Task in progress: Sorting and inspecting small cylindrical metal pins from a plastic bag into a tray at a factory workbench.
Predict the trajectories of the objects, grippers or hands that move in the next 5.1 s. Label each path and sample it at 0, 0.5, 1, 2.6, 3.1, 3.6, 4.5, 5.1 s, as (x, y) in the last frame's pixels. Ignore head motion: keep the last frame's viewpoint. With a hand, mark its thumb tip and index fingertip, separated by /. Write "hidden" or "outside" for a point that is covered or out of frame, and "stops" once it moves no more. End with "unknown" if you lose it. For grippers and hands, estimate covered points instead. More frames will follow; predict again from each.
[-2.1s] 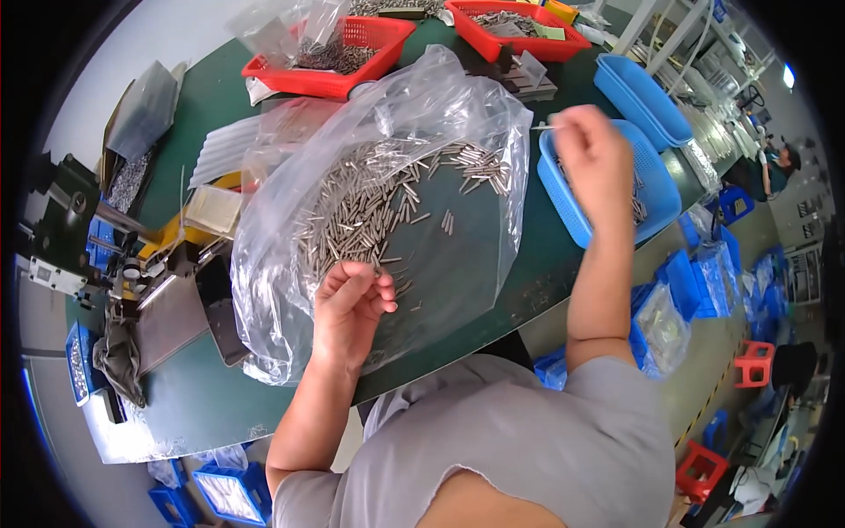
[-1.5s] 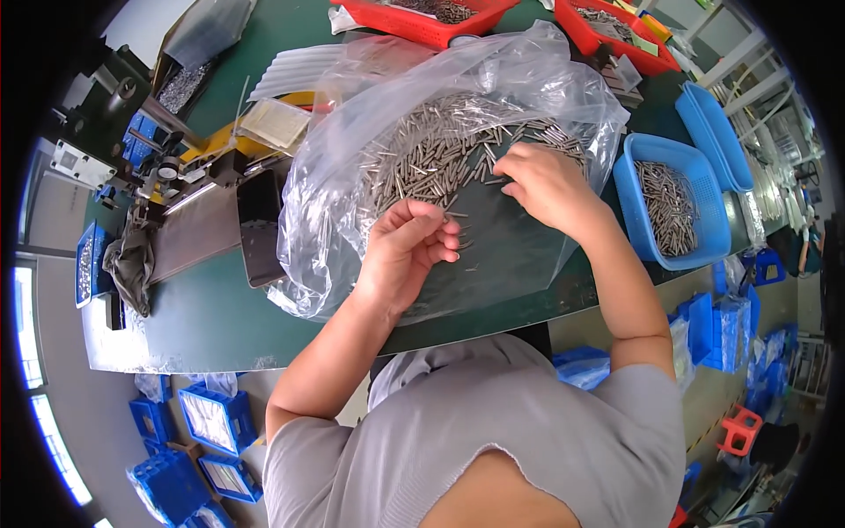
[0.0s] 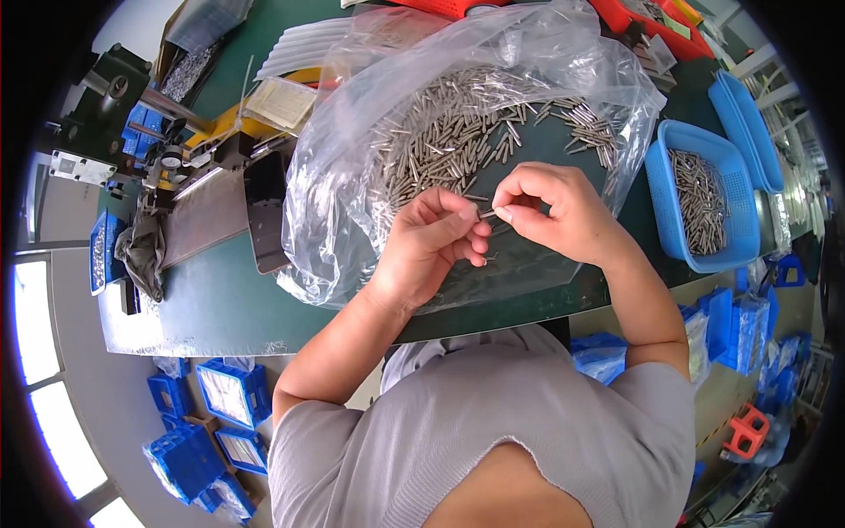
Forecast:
small metal ring gauge: (476, 215) (480, 219) (467, 203) (465, 204) (466, 202) (463, 203) stops
small steel pin: (488, 214) (486, 219) (569, 135) hidden hidden hidden hidden hidden
small steel pin: hidden hidden hidden hidden hidden (471, 182) (465, 195) (463, 198)
right hand: (509, 210)/(510, 204) (495, 224)/(498, 215) (585, 112)/(565, 117) (503, 190)/(505, 177) (502, 184)/(496, 175) (494, 180)/(489, 167) (475, 196)/(477, 192) (470, 190)/(480, 191)

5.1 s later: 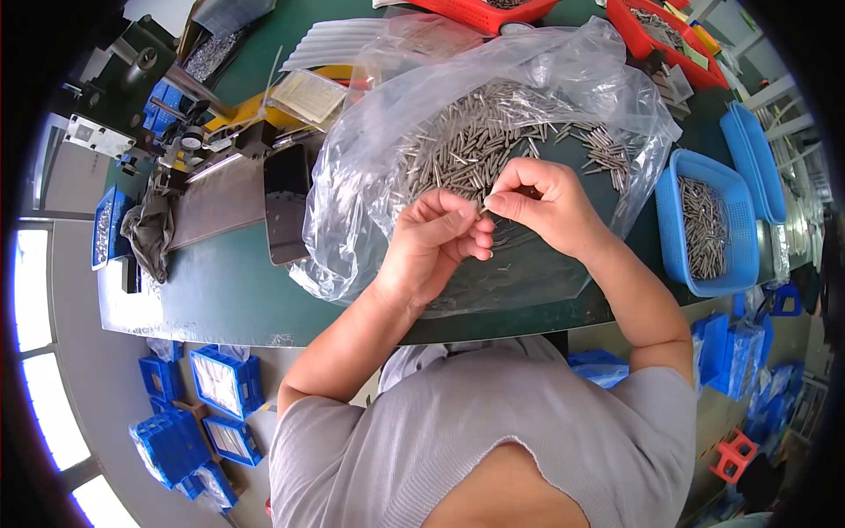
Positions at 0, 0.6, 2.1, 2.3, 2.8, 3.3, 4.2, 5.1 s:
small steel pin: (483, 209) (486, 202) (483, 198) (489, 189) (482, 196) (486, 199) (497, 213) (529, 215)
left hand: (466, 205)/(470, 213) (467, 203)/(470, 213) (457, 195)/(468, 194) (471, 204)/(471, 190) (476, 213)/(470, 200) (481, 214)/(477, 203) (485, 207)/(475, 207) (475, 225)/(483, 258)
right hand: (491, 202)/(500, 203) (497, 189)/(499, 189) (499, 195)/(500, 190) (505, 180)/(501, 183) (494, 194)/(493, 206) (495, 198)/(499, 203) (504, 214)/(513, 209) (545, 213)/(552, 216)

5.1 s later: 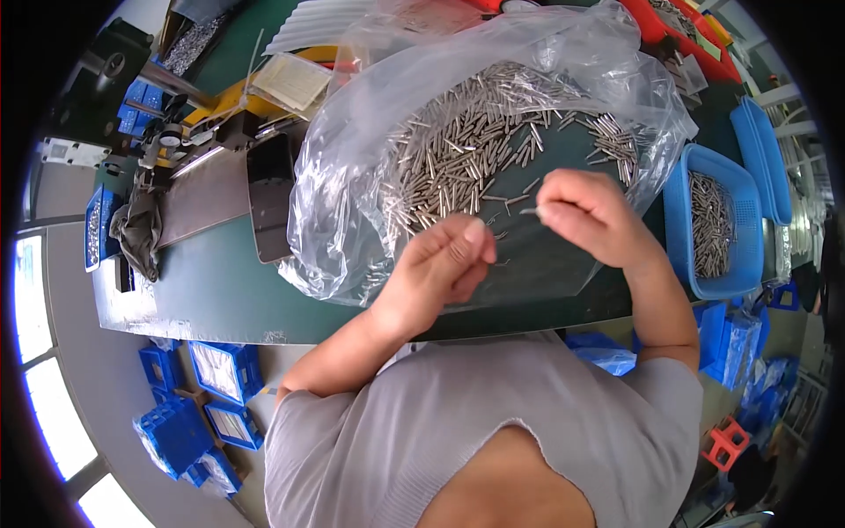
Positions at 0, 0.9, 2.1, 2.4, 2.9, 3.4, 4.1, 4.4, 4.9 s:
small metal ring gauge: (485, 224) (505, 240) (489, 227) (490, 226) (496, 233) stops
small steel pin: (529, 211) (510, 235) (500, 225) (500, 227) (509, 231) (506, 235) (501, 233) stops
left hand: (471, 222)/(480, 257) (498, 245)/(512, 258) (470, 214)/(502, 219) (473, 218)/(500, 221) (482, 230)/(500, 223) (486, 235)/(495, 237) (482, 232)/(486, 232) stops
right hand: (547, 210)/(554, 212) (516, 226)/(530, 232) (520, 217)/(521, 214) (518, 221)/(521, 216) (522, 231)/(527, 223) (517, 230)/(520, 226) (514, 228)/(516, 224) (512, 229)/(513, 227) (508, 236)/(510, 227)

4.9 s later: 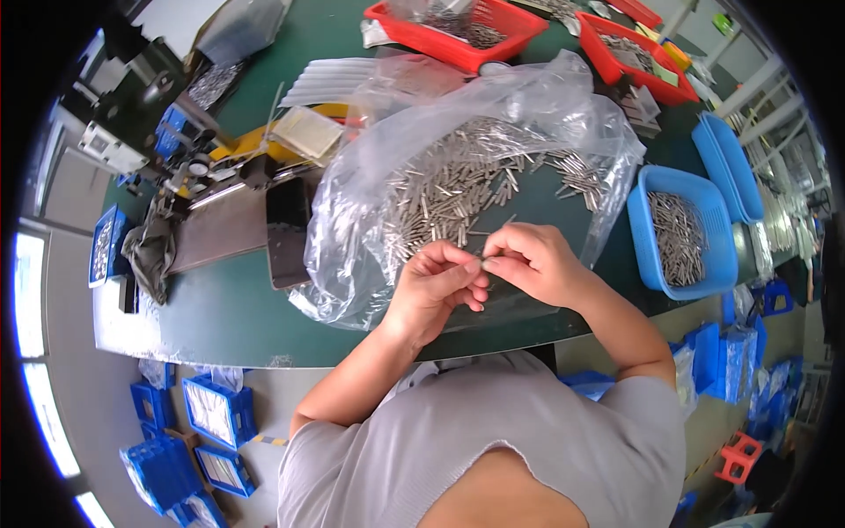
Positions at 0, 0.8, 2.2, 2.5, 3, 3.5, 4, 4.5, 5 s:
small metal ring gauge: (481, 264) hidden hidden hidden hidden hidden hidden (471, 228) (476, 244)
small steel pin: (485, 260) (484, 235) hidden (249, 202) (247, 204) (239, 213) (509, 218) hidden hidden
left hand: (471, 262)/(472, 264) (476, 265)/(472, 267) (500, 323)/(493, 317) (503, 322)/(497, 315) (501, 316)/(500, 310) (494, 321)/(488, 317) (482, 309)/(480, 302) (457, 224)/(467, 228) (466, 240)/(473, 240)
right hand: (492, 262)/(493, 253) (499, 238)/(502, 235) (248, 195)/(252, 186) (256, 201)/(263, 191) (253, 203)/(259, 191) (244, 209)/(252, 194) (524, 225)/(522, 213) (498, 233)/(504, 226) (495, 223)/(494, 226)

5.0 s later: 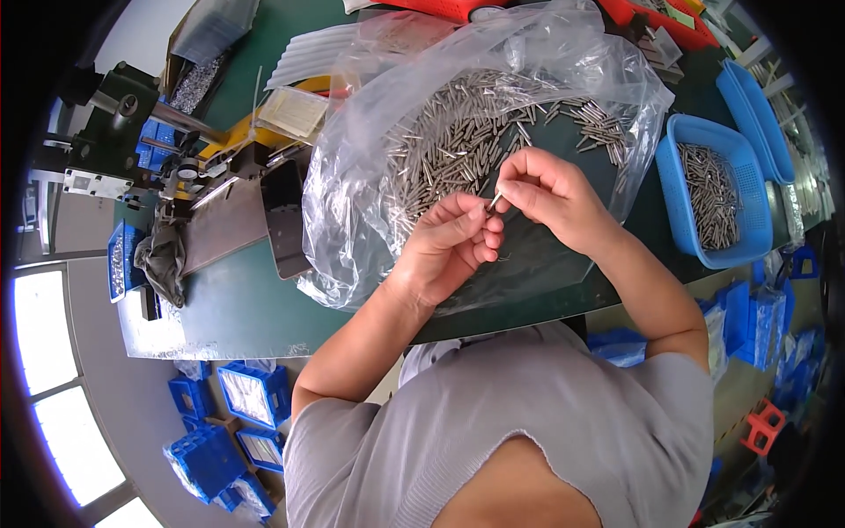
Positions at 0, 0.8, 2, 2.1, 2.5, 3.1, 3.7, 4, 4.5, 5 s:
small metal ring gauge: (487, 211) hidden (483, 213) (485, 210) (447, 193) (469, 200) (480, 213) (465, 198) (464, 197) (483, 213)
small steel pin: (495, 201) (558, 149) hidden hidden hidden hidden hidden hidden hidden hidden
small steel pin: hidden hidden hidden hidden hidden (510, 194) (483, 207) (537, 163) hidden hidden
right hand: (506, 187)/(505, 189) (562, 122)/(551, 120) (495, 207)/(494, 206) (501, 191)/(497, 193) (496, 194)/(493, 188) (511, 185)/(510, 184) (493, 203)/(489, 203) (535, 136)/(526, 136) (504, 194)/(502, 183) (499, 192)/(505, 190)

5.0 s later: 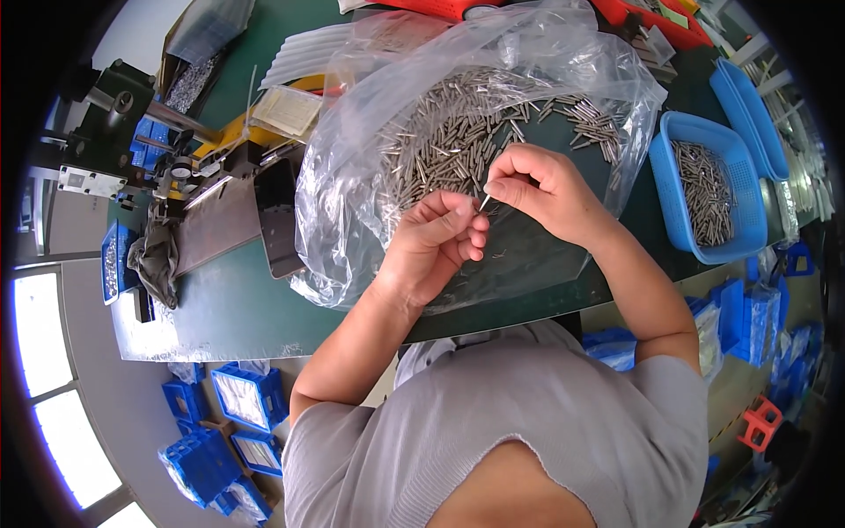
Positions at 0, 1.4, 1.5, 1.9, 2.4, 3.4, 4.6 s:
small metal ring gauge: (477, 210) (453, 190) (460, 194) (473, 204) (473, 203) (462, 193) (459, 207)
left hand: (463, 204)/(472, 204) (437, 191)/(449, 189) (442, 194)/(455, 192) (459, 201)/(471, 203) (456, 200)/(466, 202) (446, 195)/(457, 195) (448, 205)/(456, 204)
right hand: (492, 189)/(498, 187) (487, 202)/(488, 193) (489, 188)/(495, 183) (488, 181)/(489, 182) (493, 172)/(493, 177) (495, 190)/(500, 181) (528, 155)/(528, 153)

